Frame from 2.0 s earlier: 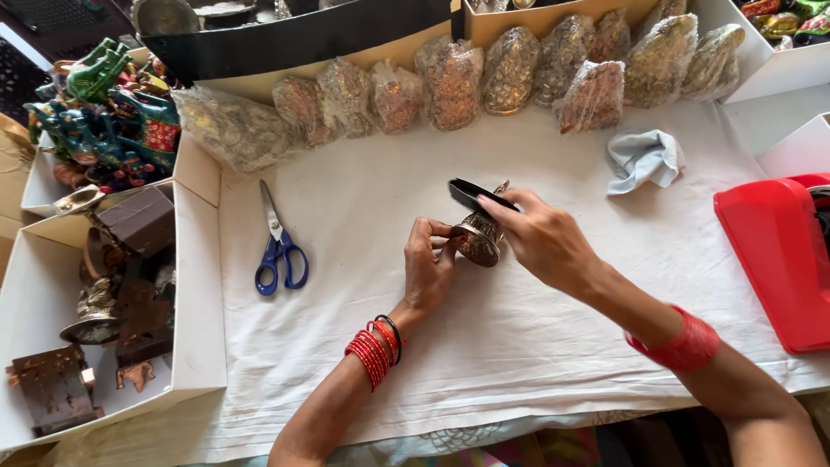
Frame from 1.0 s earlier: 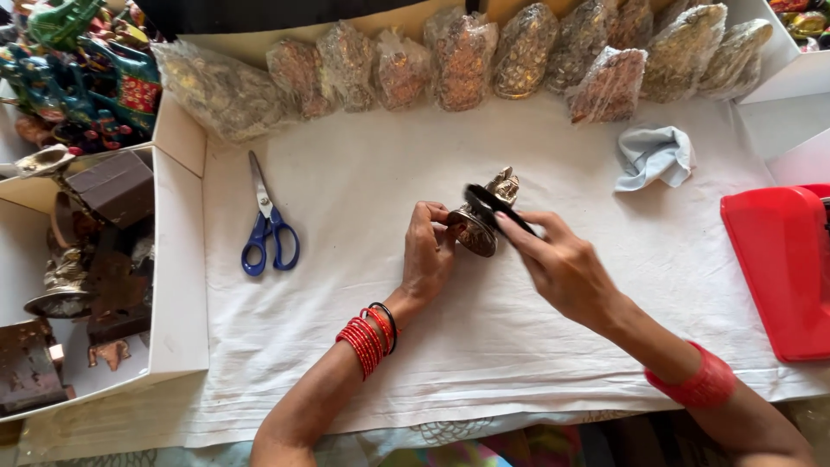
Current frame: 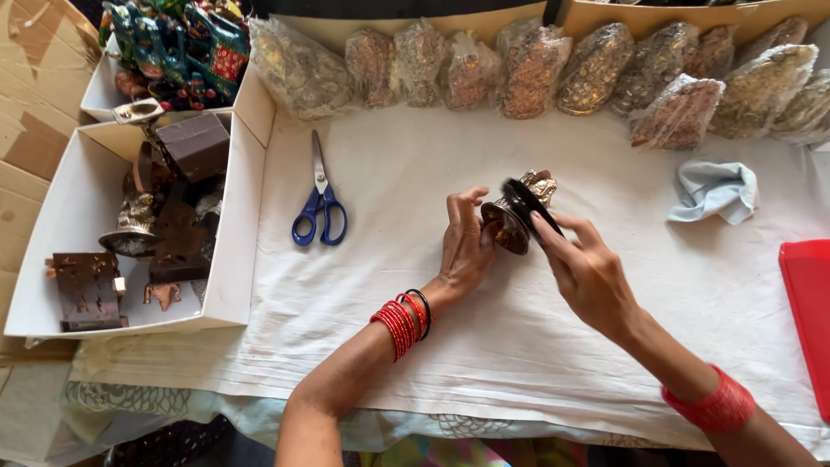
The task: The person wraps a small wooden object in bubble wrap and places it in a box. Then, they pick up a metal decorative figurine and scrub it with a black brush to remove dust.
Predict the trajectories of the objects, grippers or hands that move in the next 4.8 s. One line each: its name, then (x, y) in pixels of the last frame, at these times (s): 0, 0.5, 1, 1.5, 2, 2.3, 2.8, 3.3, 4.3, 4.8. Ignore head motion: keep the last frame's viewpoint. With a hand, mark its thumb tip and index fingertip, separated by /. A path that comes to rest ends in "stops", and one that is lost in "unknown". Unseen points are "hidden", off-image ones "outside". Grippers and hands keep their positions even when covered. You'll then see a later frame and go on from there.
silver metal figurine with round base: (520, 209) (489, 202) (487, 201) (497, 204) (495, 201) (488, 203) (491, 201) stops
black brush: (529, 209) (489, 178) (493, 183) (518, 212) (519, 219) (481, 174) (500, 189) (515, 202) (504, 171) (495, 166)
left hand: (488, 221)/(480, 196) (455, 204)/(459, 180) (457, 195)/(460, 183) stops
right hand: (546, 247)/(535, 217) (510, 211)/(498, 181) (512, 211)/(502, 185) (534, 246)/(526, 220) (532, 250)/(523, 220) (502, 198)/(486, 169) (523, 216)/(502, 187) (541, 225)/(513, 197) (532, 198)/(507, 168) (523, 178)/(503, 154)

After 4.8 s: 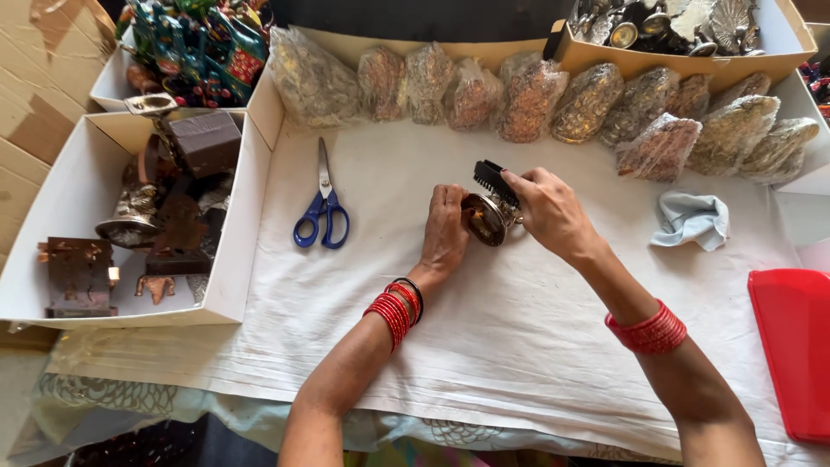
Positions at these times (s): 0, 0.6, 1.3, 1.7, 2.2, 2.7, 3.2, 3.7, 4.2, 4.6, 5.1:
black brush: (498, 183) (507, 182) (498, 179) (533, 202) (542, 216) (525, 189) (520, 184) (518, 186) (530, 183) (534, 207) (531, 190)
left hand: (462, 211)/(465, 195) (462, 212)/(468, 195) (460, 212)/(464, 194) (467, 216)/(469, 198) (464, 213)/(469, 200) (465, 215)/(468, 200) (469, 216)/(471, 201) (471, 217)/(472, 201) (473, 218)/(474, 202) (472, 220)/(474, 202) (478, 221)/(471, 211)
right hand: (524, 196)/(506, 173) (536, 194)/(513, 172) (526, 192)/(501, 171) (552, 223)/(533, 196) (556, 236)/(543, 206) (532, 211)/(528, 188) (530, 191)/(526, 184) (529, 188)/(529, 185) (534, 204)/(536, 190) (537, 234)/(534, 213) (547, 204)/(542, 190)

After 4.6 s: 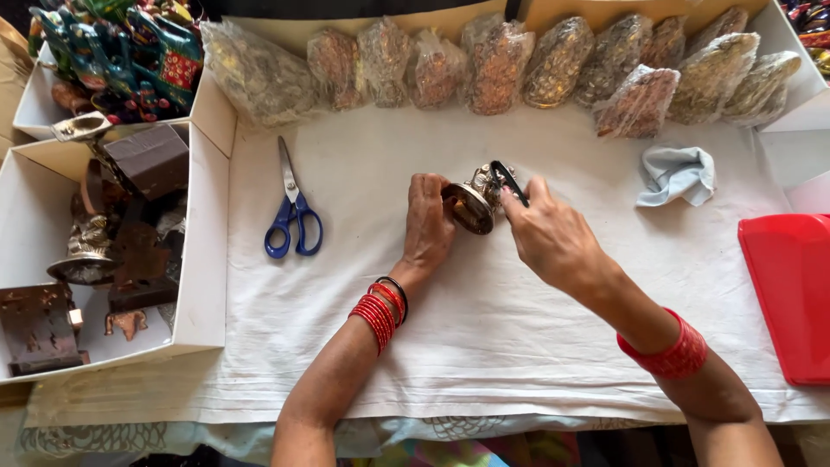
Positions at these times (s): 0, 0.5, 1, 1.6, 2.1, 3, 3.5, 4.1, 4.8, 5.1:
silver metal figurine with round base: (481, 197) (487, 196) (484, 182) (486, 181) (493, 181) (483, 169) (486, 175) (485, 174) stops
black brush: (508, 183) (504, 164) (513, 150) (513, 146) (527, 173) (508, 191) (513, 184) (511, 184) (513, 189) (500, 160)
left hand: (448, 203)/(447, 185) (454, 204)/(444, 194) (489, 213)/(474, 197) (484, 214)/(473, 200) (502, 217)/(489, 200) (493, 201)/(483, 192) (511, 221)/(476, 165) (506, 218)/(473, 166) (508, 207)/(472, 176) (504, 206)/(468, 180)
right hand: (515, 211)/(509, 189) (523, 177)/(516, 162) (532, 173)/(524, 147) (523, 172)/(527, 150) (522, 199)/(533, 179) (510, 216)/(517, 196) (516, 203)/(523, 185) (514, 204)/(518, 186) (521, 212)/(518, 188) (519, 176)/(514, 155)

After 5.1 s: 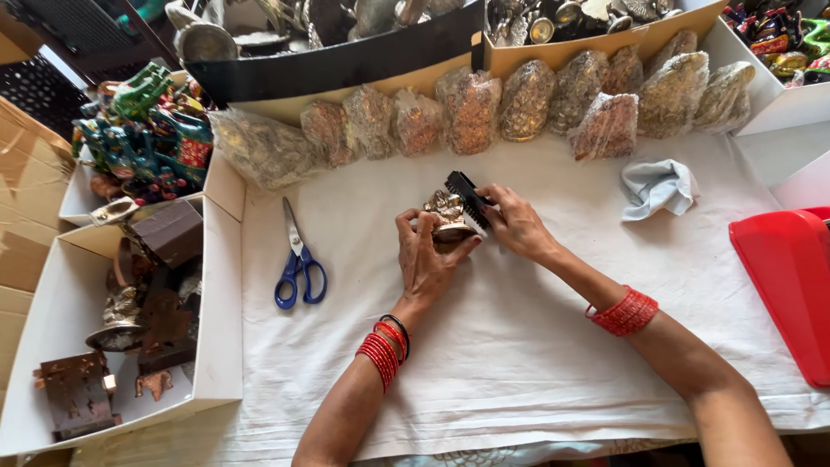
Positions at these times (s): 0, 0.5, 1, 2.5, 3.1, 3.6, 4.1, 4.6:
silver metal figurine with round base: (447, 214) (479, 249) (472, 251) (473, 254) (466, 247) (460, 255) (459, 254) (466, 245)
black brush: (468, 197) (549, 252) (509, 230) (477, 256) (462, 233) (443, 227) (441, 225) (479, 244)
left hand: (475, 240)/(437, 219) (438, 256)/(455, 239) (437, 249)/(455, 234) (428, 243)/(435, 225) (443, 245)/(426, 238) stops
right hand: (488, 209)/(481, 191) (570, 273)/(558, 247) (531, 252)/(518, 223) (498, 287)/(487, 244) (485, 263)/(472, 233) (470, 232)/(453, 213) (473, 236)/(454, 209) (499, 274)/(484, 242)

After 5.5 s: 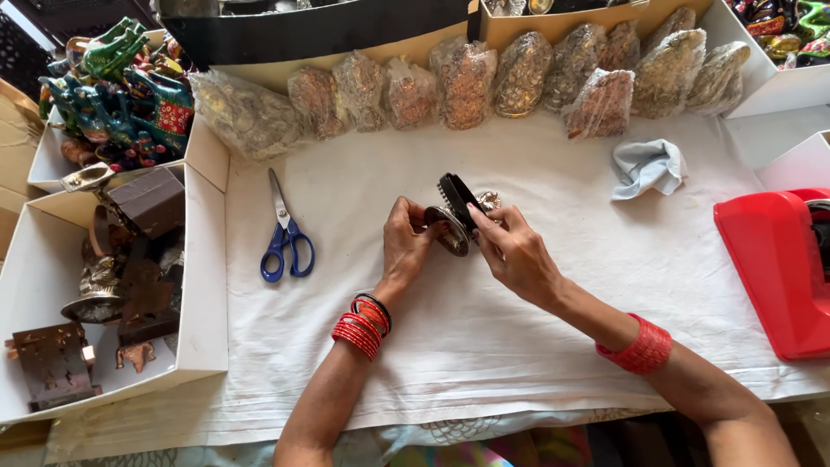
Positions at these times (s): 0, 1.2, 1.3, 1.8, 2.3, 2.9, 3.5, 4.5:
silver metal figurine with round base: (460, 222) (460, 226) (460, 227) (463, 222) (461, 209) (453, 196) (465, 198) (450, 198)
black brush: (460, 204) (456, 194) (455, 195) (475, 213) (492, 241) (464, 222) (470, 220) (436, 174)
left hand: (444, 221)/(424, 216) (448, 222)/(425, 217) (447, 223)/(425, 217) (447, 224)/(427, 219) (464, 250)/(457, 240) (442, 218)/(438, 219) (455, 229)/(459, 213) (451, 230)/(458, 217)
right hand: (482, 240)/(472, 208) (483, 219)/(460, 190) (488, 217)/(460, 190) (504, 243)/(481, 212) (510, 275)/(495, 244) (490, 254)/(470, 221) (489, 257)/(474, 222) (459, 186)/(448, 159)

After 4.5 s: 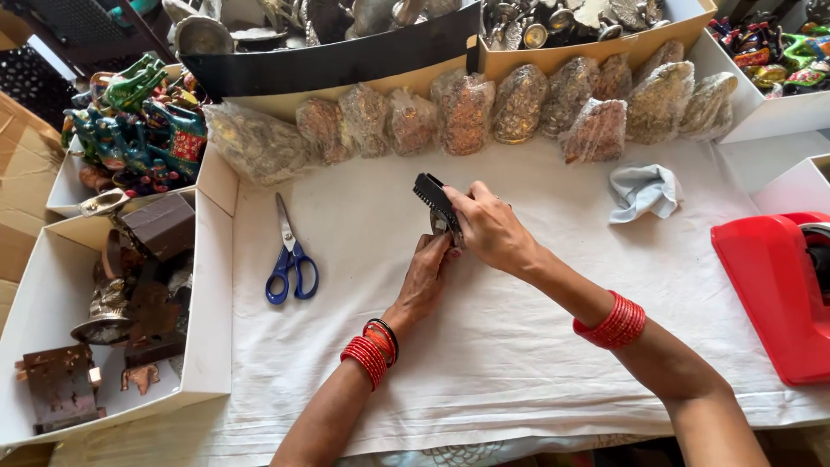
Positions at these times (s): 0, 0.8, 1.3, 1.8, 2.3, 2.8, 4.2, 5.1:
silver metal figurine with round base: (450, 223) (457, 222) (455, 223) (468, 225) (463, 223) (457, 226) (457, 226) (454, 213)
black brush: (437, 200) (447, 202) (448, 200) (485, 230) (484, 229) (459, 192) (457, 193) (472, 222)
left hand: (451, 254)/(458, 241) (453, 256)/(459, 241) (454, 256)/(459, 240) (454, 256)/(461, 241) (447, 257)/(457, 235) (455, 256)/(457, 240) (459, 253)/(460, 237) (450, 255)/(451, 218)
right hand: (459, 212)/(448, 185) (474, 231)/(456, 200) (475, 224)/(455, 196) (519, 264)/(492, 229) (516, 259)/(491, 227) (493, 218)/(473, 183) (493, 219)/(468, 189) (499, 254)/(482, 220)

